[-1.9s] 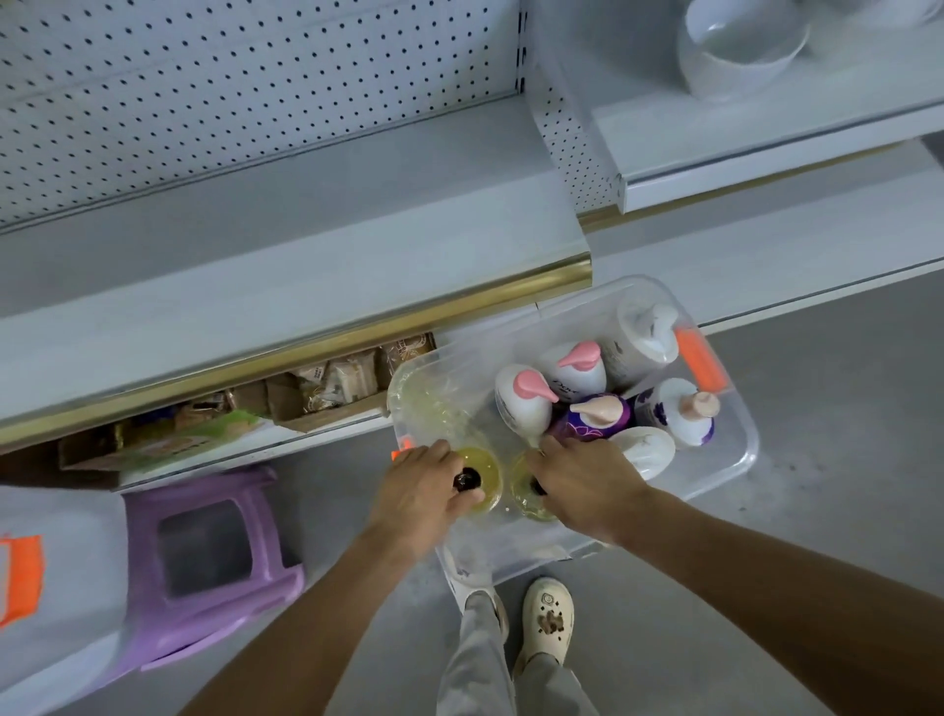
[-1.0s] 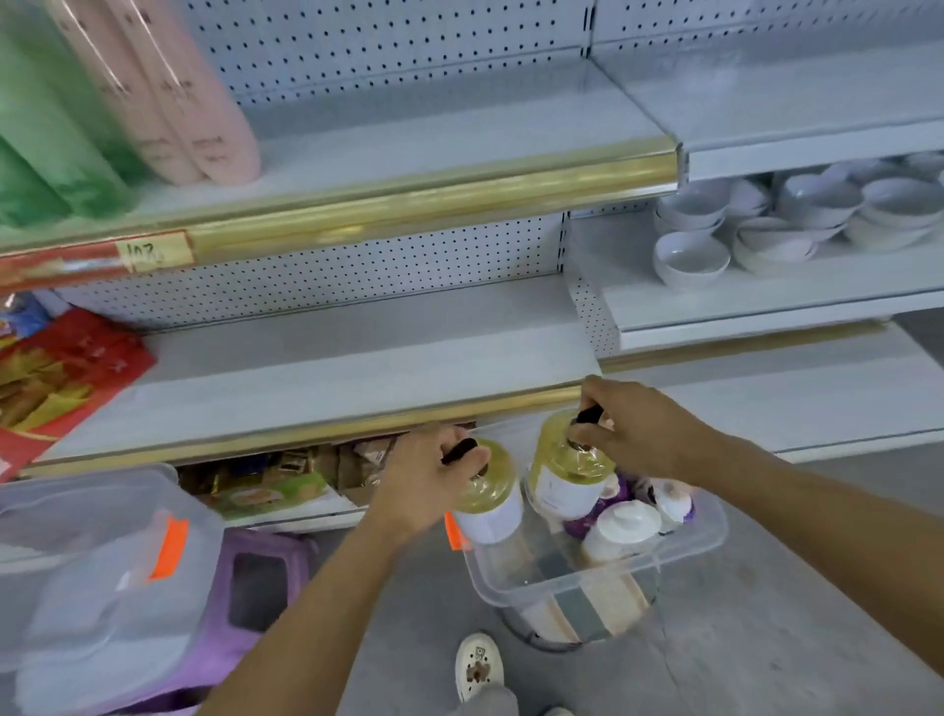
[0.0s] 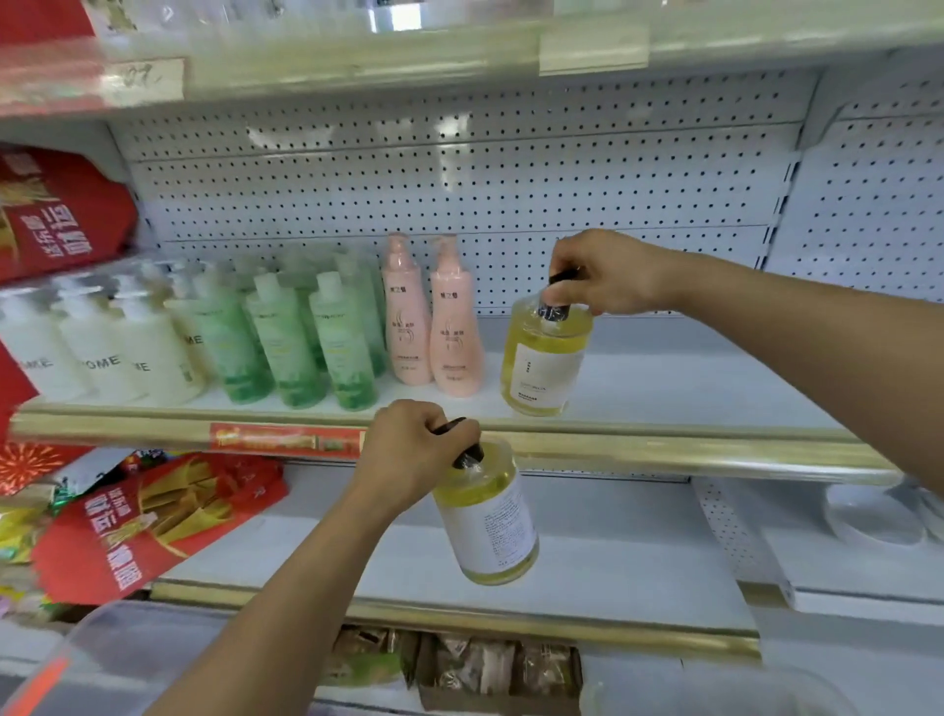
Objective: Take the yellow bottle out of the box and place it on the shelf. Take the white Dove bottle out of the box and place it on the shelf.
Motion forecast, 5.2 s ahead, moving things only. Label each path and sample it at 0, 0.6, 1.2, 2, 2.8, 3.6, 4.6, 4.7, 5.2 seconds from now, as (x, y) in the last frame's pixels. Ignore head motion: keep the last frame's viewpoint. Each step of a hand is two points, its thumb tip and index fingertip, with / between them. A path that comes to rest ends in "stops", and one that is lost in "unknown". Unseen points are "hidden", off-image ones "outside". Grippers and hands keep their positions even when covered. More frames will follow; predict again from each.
yellow bottle with black pump: (485, 511) (469, 481) (472, 455) (508, 388) (522, 373) (526, 365) (510, 356) stops
yellow bottle with black pump: (544, 353) (534, 365) (531, 334) (528, 319) stops
left hand: (471, 426)/(426, 444) (452, 398)/(410, 412) (454, 371)/(415, 384) (503, 286)/(463, 324) (538, 305)/(506, 321) (499, 283)/(514, 322) (672, 603)/(636, 541) (712, 678)/(671, 610) outside
right hand: (540, 296)/(558, 292) (515, 314)/(532, 270) (508, 334)/(535, 301) (470, 407)/(508, 336) (524, 384)/(511, 342) (519, 380)/(537, 334) (750, 602)/(731, 565) (789, 678)/(772, 644) outside

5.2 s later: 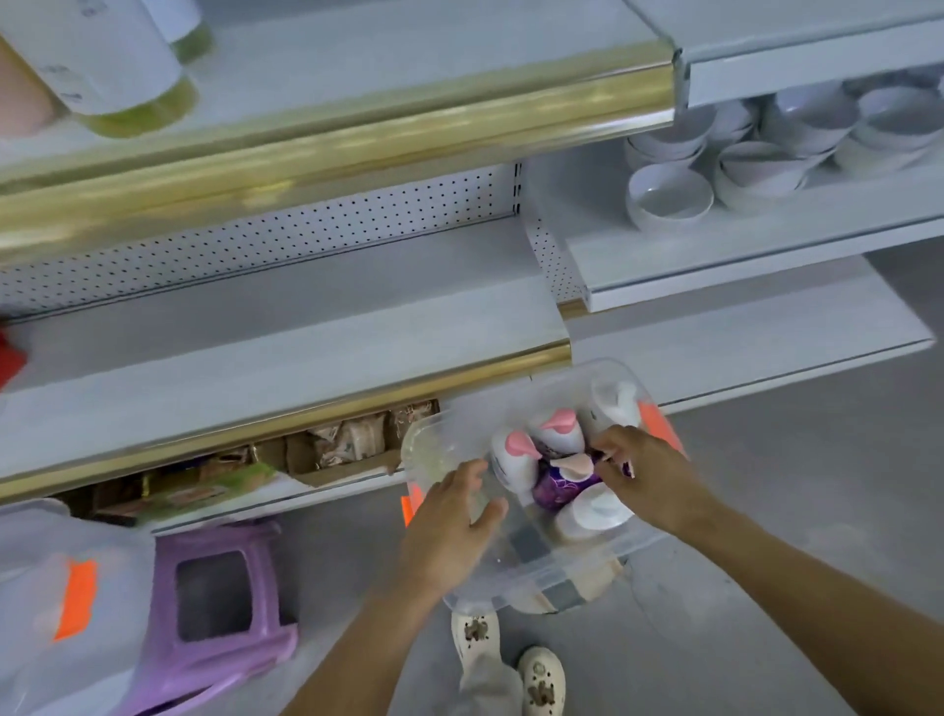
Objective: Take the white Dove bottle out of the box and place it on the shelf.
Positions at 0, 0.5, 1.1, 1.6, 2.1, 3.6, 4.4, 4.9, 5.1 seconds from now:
white Dove bottle with pink pump: (515, 461) (514, 451) (510, 451) (494, 460) (490, 466) (207, 173) (223, 148) (175, 114) (162, 101)
white Dove bottle with pink pump: (559, 434) (555, 426) (547, 426) (547, 426) (559, 413) hidden outside outside hidden
left hand: (501, 496)/(488, 460) (526, 465)/(493, 438) (537, 453)/(489, 442) (506, 458)/(471, 453) (496, 463)/(455, 448) (160, 65)/(109, 32) (163, 31)/(132, 7) outside outside
right hand: (603, 466)/(593, 452) (568, 443)/(568, 432) (545, 453)/(551, 411) (546, 445)/(548, 403) (554, 425)/(547, 386) outside outside outside outside

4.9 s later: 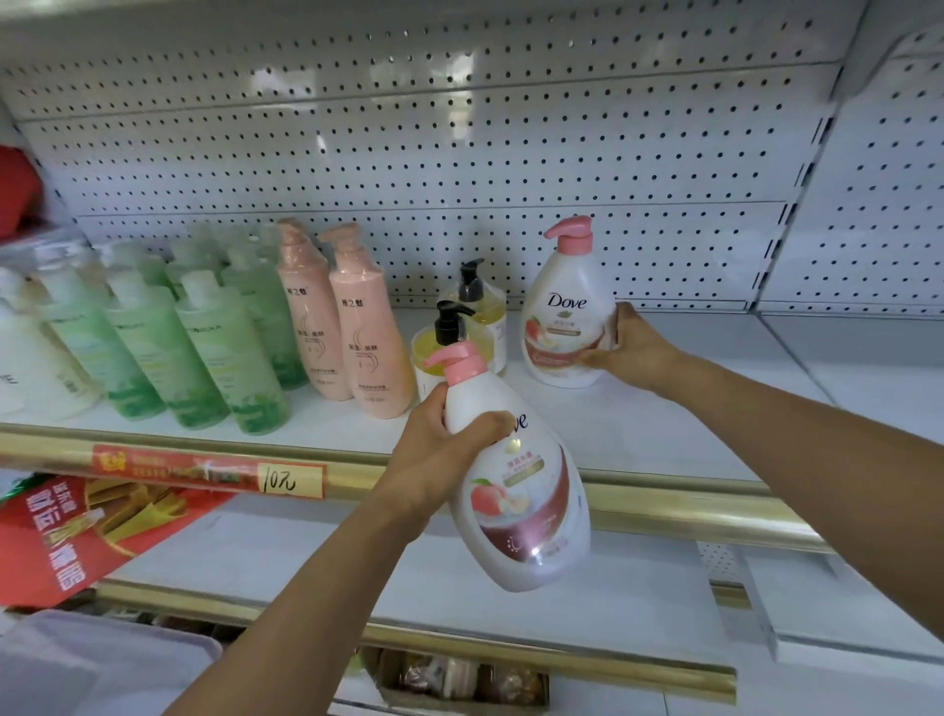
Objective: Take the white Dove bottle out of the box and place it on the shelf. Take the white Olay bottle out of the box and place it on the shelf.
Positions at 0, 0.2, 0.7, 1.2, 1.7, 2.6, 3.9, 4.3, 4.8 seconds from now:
white Dove bottle with pink pump: (512, 477) (513, 479) (583, 373) (564, 368) (559, 365) (526, 351) stops
left hand: (509, 422)/(495, 397) (516, 421)/(503, 394) (585, 366)/(559, 303) (547, 387)/(560, 312) (558, 356)/(549, 299) outside outside outside outside
right hand: (577, 361)/(597, 322) (580, 353)/(616, 294) (593, 449)/(598, 354) (557, 423)/(581, 352) (545, 418)/(570, 354) outside outside outside outside

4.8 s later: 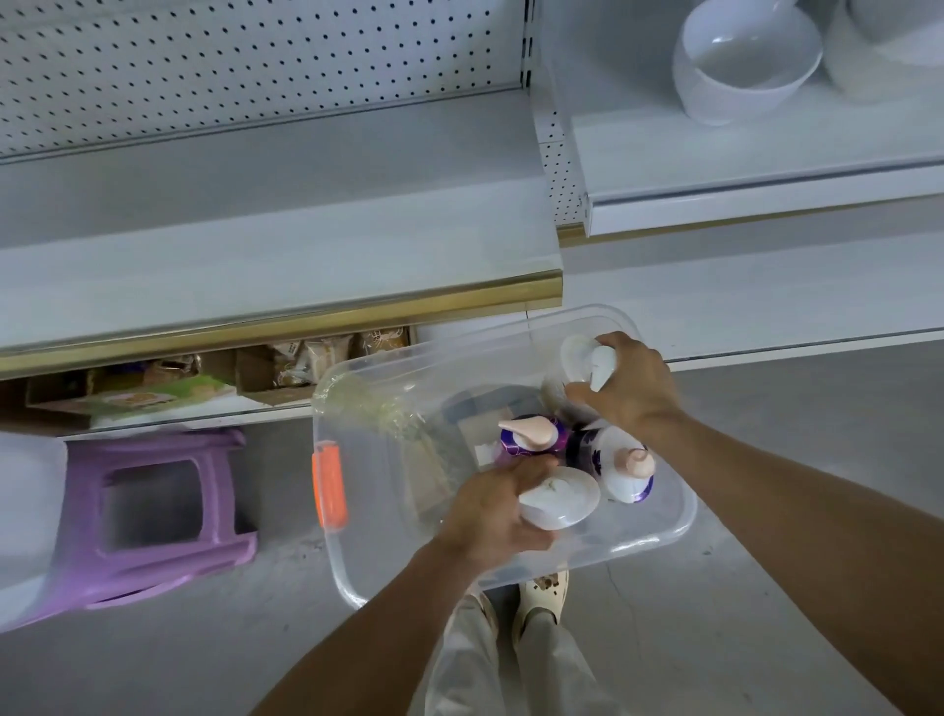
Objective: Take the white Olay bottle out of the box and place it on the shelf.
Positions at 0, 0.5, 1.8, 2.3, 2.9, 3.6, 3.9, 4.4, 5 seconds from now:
white Olay bottle with pink flower label: (555, 499) (466, 517) hidden hidden hidden hidden hidden hidden hidden
white Olay bottle with green plant label: (584, 369) (610, 377) hidden hidden hidden hidden hidden hidden hidden
left hand: (558, 535)/(554, 461) (490, 524)/(438, 442) unknown
right hand: (567, 387)/(593, 344) (583, 365)/(628, 265) unknown

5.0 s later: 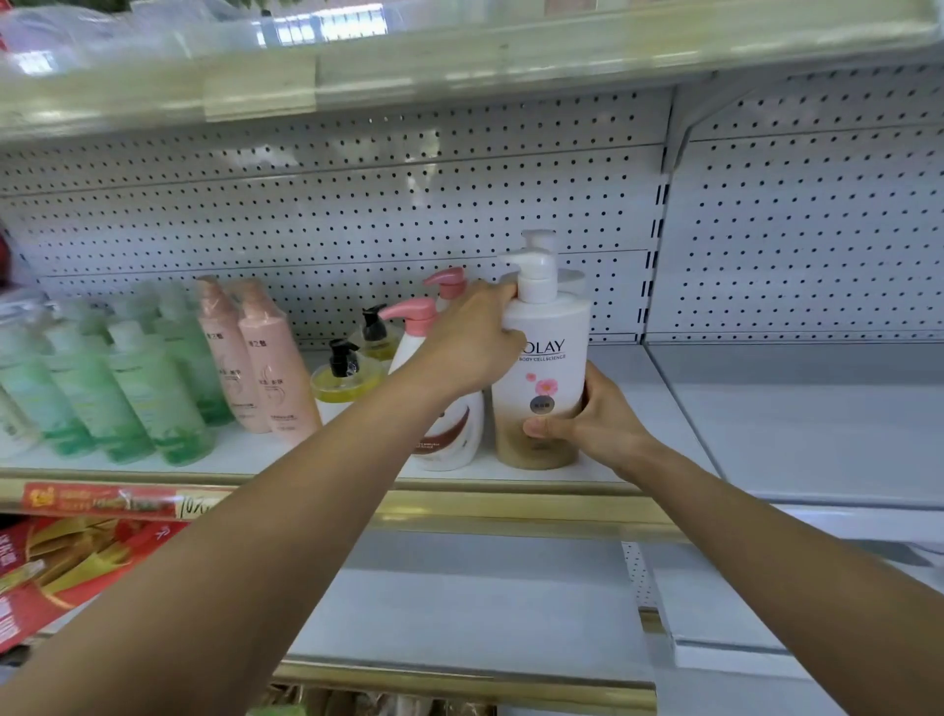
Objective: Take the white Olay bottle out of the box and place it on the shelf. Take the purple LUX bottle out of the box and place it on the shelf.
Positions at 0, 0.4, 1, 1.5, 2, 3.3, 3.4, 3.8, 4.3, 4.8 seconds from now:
purple LUX pump bottle: hidden hidden outside outside outside outside outside (581, 590) (612, 552) (632, 538)
white and purple LUX bottle: hidden hidden outside outside outside (702, 709) (721, 632) (709, 372) (669, 366) (661, 359)
left hand: (512, 333)/(532, 298) (520, 345)/(521, 283) outside/(610, 694) outside outside outside/(560, 671) (576, 694)/(556, 643) (604, 550)/(576, 519) (639, 500)/(599, 470) (650, 482)/(602, 453)
right hand: (526, 432)/(543, 374) (547, 432)/(569, 381) outside outside outside (669, 667)/(707, 582) (693, 588)/(739, 511) (678, 317)/(730, 274) (622, 319)/(692, 291) (639, 434)/(672, 376)

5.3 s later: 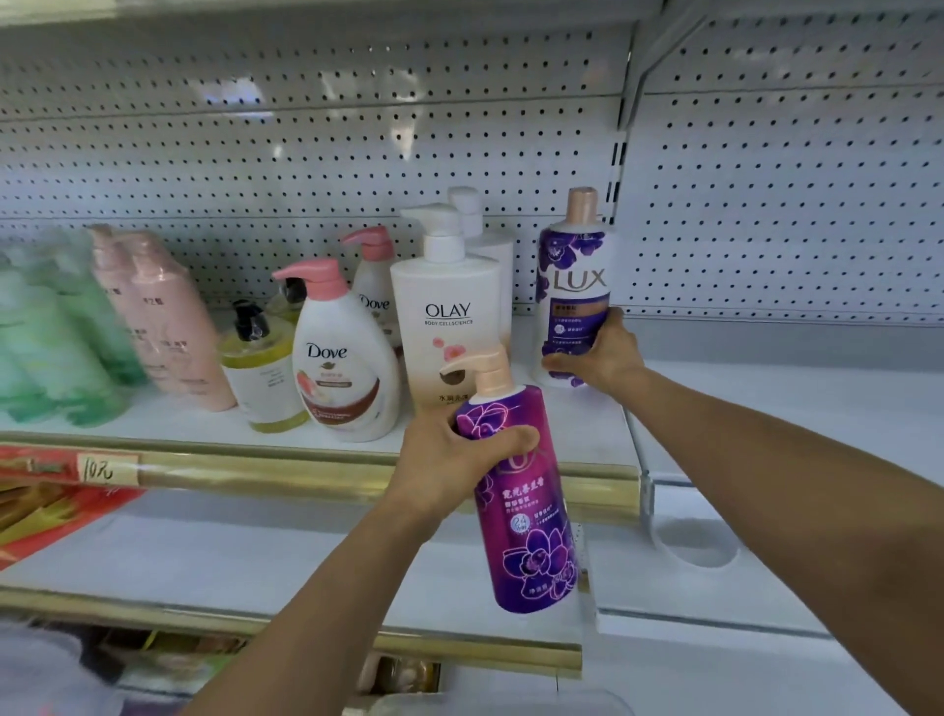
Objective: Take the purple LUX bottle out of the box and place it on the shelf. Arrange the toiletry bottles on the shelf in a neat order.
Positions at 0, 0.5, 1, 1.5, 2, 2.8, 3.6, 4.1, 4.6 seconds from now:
purple LUX pump bottle: (519, 496) (561, 399) (575, 350) (571, 358) (564, 360) (564, 360) hidden hidden hidden
white and purple LUX bottle: (574, 300) (576, 257) (576, 257) (576, 257) (576, 257) (576, 257) hidden hidden hidden
left hand: (536, 440)/(506, 412) (593, 351)/(574, 317) (610, 307)/(576, 256) (608, 333)/(561, 255) (379, 577)/(379, 483) outside outside outside outside
right hand: (543, 365)/(590, 325) (548, 501)/(540, 412) (553, 414)/(568, 349) (551, 409)/(589, 347) (524, 588)/(554, 499) outside outside outside outside

